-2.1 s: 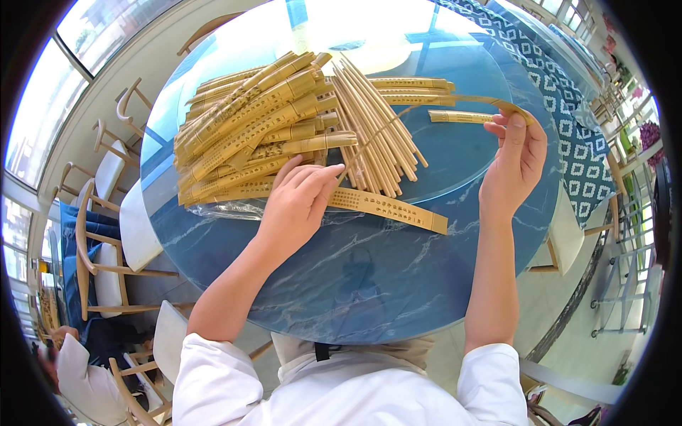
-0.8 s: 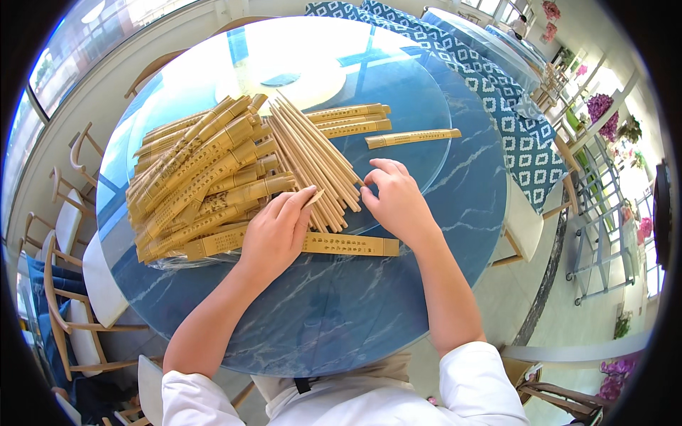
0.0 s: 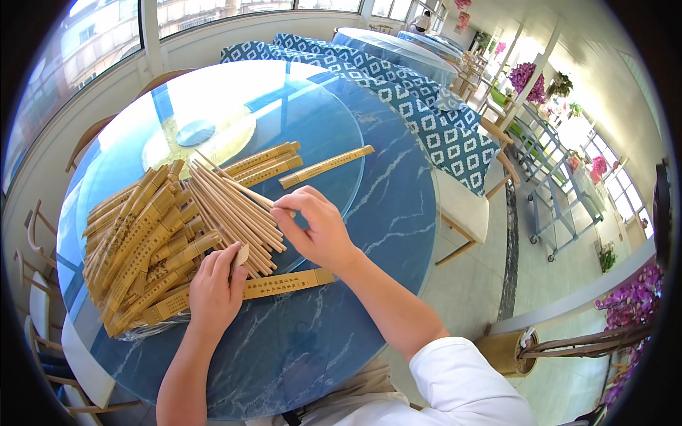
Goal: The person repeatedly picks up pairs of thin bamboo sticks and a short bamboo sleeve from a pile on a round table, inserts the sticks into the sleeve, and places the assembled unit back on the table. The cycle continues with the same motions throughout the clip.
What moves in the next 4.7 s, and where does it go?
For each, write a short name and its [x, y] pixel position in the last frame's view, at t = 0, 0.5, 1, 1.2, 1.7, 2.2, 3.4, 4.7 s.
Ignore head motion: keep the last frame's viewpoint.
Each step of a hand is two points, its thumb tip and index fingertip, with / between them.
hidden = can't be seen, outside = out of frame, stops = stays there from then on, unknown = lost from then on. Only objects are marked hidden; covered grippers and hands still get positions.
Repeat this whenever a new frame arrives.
printed tan chopstick sleeve: [183, 299] [187, 297] [188, 297] [188, 297] [187, 298] [190, 320] [200, 317] [194, 331]
thin bamboo chopstick: [243, 190] [240, 206] [332, 183] [329, 197] [325, 199] [324, 200] [327, 200] [315, 197]
left hand: [243, 266]/[235, 245] [253, 269]/[245, 248] [260, 270]/[249, 246] [258, 271]/[247, 246] [258, 269]/[242, 246] [259, 271]/[239, 245] [268, 277]/[254, 265] [246, 267]/[240, 254]
right hand: [272, 216]/[279, 207] [259, 242]/[252, 227] [399, 142]/[383, 153] [392, 143]/[377, 156] [390, 144]/[373, 157] [381, 146]/[364, 159] [376, 140]/[364, 154] [379, 139]/[366, 150]

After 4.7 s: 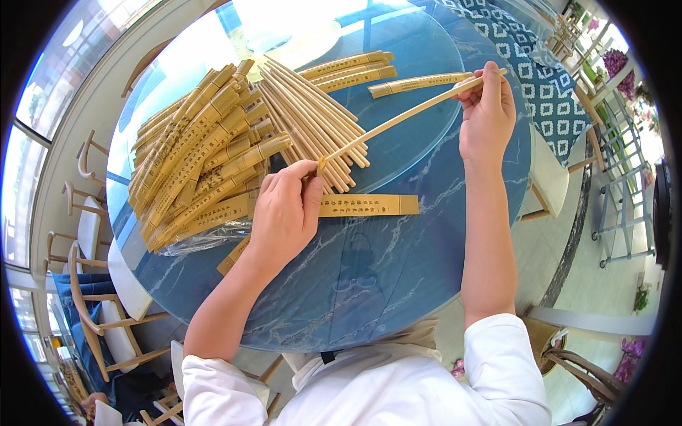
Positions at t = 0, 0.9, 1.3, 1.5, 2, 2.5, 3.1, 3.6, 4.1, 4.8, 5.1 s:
printed tan chopstick sleeve: [243, 249] [310, 182] [309, 184] [307, 184] [320, 192] [312, 184] [309, 179] [231, 240] [325, 176] [326, 183] [324, 181]
thin bamboo chopstick: [410, 113] [411, 113] [406, 113] [406, 113] [396, 122] [360, 134] [330, 154] hidden hidden hidden hidden
left hand: [318, 181]/[312, 165] [324, 185]/[314, 163] [322, 185]/[314, 162] [321, 183]/[313, 162] [313, 181]/[315, 163] [304, 172]/[305, 158] [301, 170]/[299, 155] [307, 176]/[306, 157] [329, 192]/[317, 164] [332, 196]/[321, 170] [328, 192]/[320, 171]
right hand: [493, 64]/[475, 73] [483, 63]/[467, 75] [473, 62]/[458, 78] [470, 61]/[456, 81] [451, 64]/[438, 79] [384, 97]/[374, 110] [342, 134]/[346, 139] [315, 184]/[319, 192] [375, 117]/[380, 130] [365, 133]/[371, 132] [377, 123]/[379, 123]

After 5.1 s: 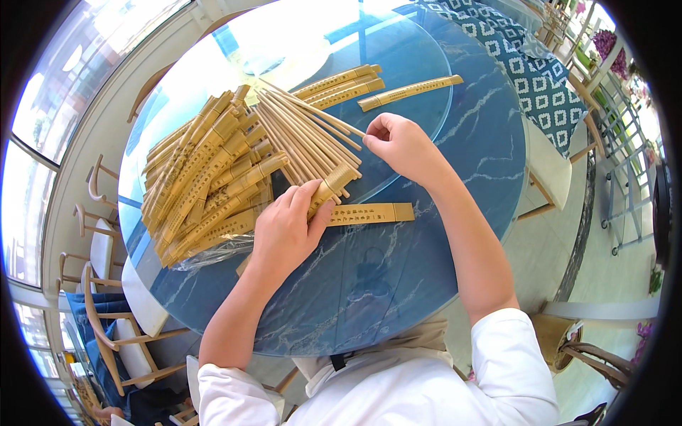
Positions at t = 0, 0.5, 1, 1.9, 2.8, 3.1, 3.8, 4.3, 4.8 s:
printed tan chopstick sleeve: [322, 194] [288, 170] [278, 169] [273, 169] [271, 166] [275, 170] [302, 183] [296, 175] [292, 179]
thin bamboo chopstick: [317, 111] [382, 86] [376, 109] [373, 108] [370, 111] [378, 113] [367, 129] [330, 146] hidden
left hand: [327, 204]/[318, 185] [286, 182]/[289, 178] [276, 175]/[281, 187] [271, 172]/[279, 182] [269, 172]/[275, 181] [276, 178]/[275, 177] [293, 192]/[291, 189] [286, 185]/[284, 182] [281, 185]/[282, 183]
right hand: [369, 135]/[372, 135] [459, 79]/[445, 72] [467, 78]/[454, 75] [465, 79]/[452, 77] [460, 79]/[449, 81] [462, 77]/[450, 75] [415, 78]/[400, 82] [345, 127]/[339, 122] [313, 200]/[313, 147]

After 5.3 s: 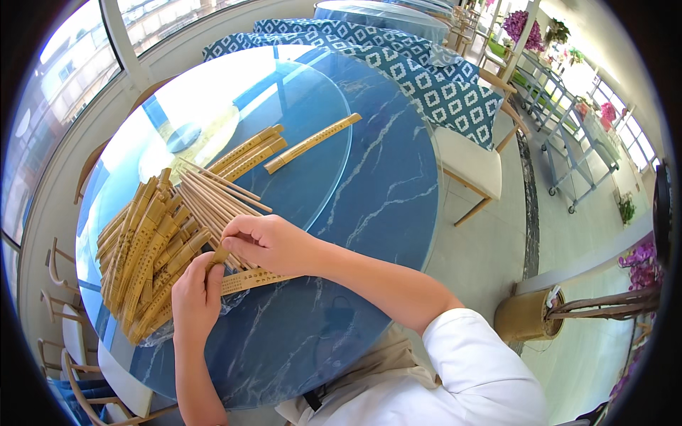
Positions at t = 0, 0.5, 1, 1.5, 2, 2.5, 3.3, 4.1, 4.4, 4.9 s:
printed tan chopstick sleeve: [216, 259] [183, 250] [144, 235] [134, 270] [144, 262] stops
printed tan chopstick sleeve: [243, 280] [243, 280] [243, 280] [243, 280] [245, 280] [227, 258] [228, 263] [232, 264] [224, 249] [217, 255]
pair of bamboo chopsticks: hidden hidden hidden hidden hidden hidden hidden [230, 182] [255, 151] [315, 180]
left hand: [219, 266]/[214, 257] [171, 257]/[166, 243] [137, 253]/[128, 236] [157, 250]/[152, 234] [244, 293]/[238, 268] [222, 270]/[218, 255] [236, 274]/[222, 243] [246, 267]/[231, 246] [230, 262]/[229, 257] [220, 261]/[226, 257]
right hand: [227, 245]/[229, 244] [233, 233]/[237, 227] [251, 233]/[259, 231] [245, 254]/[252, 249] [259, 285]/[251, 270] [269, 247]/[270, 234] [237, 257]/[242, 263] [277, 203]/[281, 199] [312, 136]/[305, 135] [366, 101]/[355, 114]

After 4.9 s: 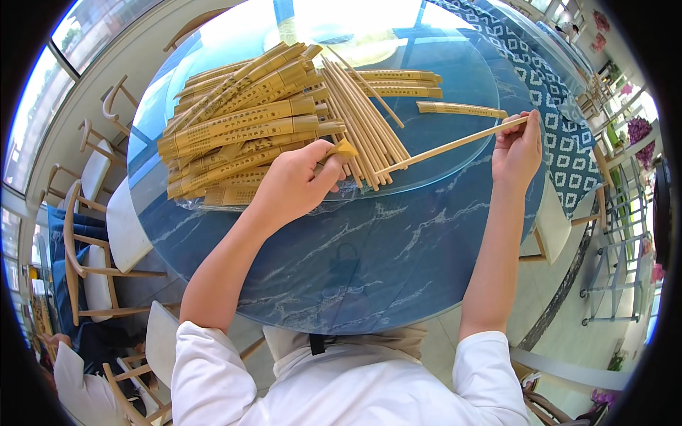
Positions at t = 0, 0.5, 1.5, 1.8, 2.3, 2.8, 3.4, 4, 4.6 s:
printed tan chopstick sleeve: [332, 153] [337, 163] [330, 154] [330, 155] [330, 156] [329, 156] [327, 161] [335, 162] [341, 188]
pair of bamboo chopsticks: [456, 144] [442, 138] [435, 131] [432, 127] [435, 129] [433, 128] [432, 134] [436, 136] [442, 143]
left hand: [335, 160]/[339, 160] [350, 169]/[348, 166] [345, 162]/[337, 156] [346, 165]/[341, 161] [343, 167]/[345, 164] [343, 166]/[343, 162] [341, 164]/[342, 155] [345, 170]/[348, 166] [348, 170]/[357, 177]
right hand: [535, 112]/[521, 114] [527, 108]/[513, 109] [531, 109]/[510, 112] [531, 109]/[510, 111] [534, 111]/[512, 111] [535, 113]/[513, 112] [533, 112]/[511, 112] [532, 109]/[516, 116] [518, 101]/[509, 118]

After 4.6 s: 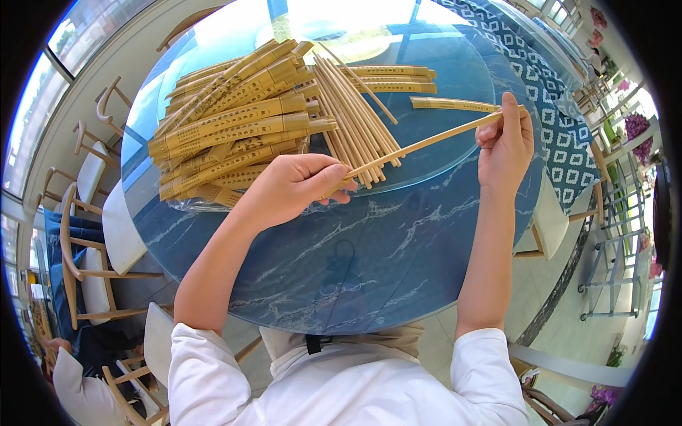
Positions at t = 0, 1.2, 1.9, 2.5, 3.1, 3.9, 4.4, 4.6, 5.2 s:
printed tan chopstick sleeve: [332, 186] [327, 178] [314, 206] [316, 208] [316, 205] [330, 188] [297, 247] [299, 247] [295, 239]
pair of bamboo chopsticks: [435, 138] [427, 138] [431, 145] [426, 148] [425, 147] [419, 151] [409, 157] [411, 151] [389, 153]
left hand: [339, 168]/[348, 175] [341, 186]/[351, 178] [336, 185]/[350, 177] [341, 194]/[354, 172] [341, 187]/[353, 164] [341, 201]/[351, 180] [345, 218]/[355, 200] [348, 214]/[359, 191] [343, 190]/[352, 162]
right hand: [513, 95]/[504, 113] [504, 95]/[485, 101] [500, 91]/[493, 114] [504, 96]/[492, 102] [489, 96]/[486, 112] [480, 96]/[472, 113] [456, 95]/[449, 124] [453, 96]/[442, 122] [412, 117]/[400, 143]

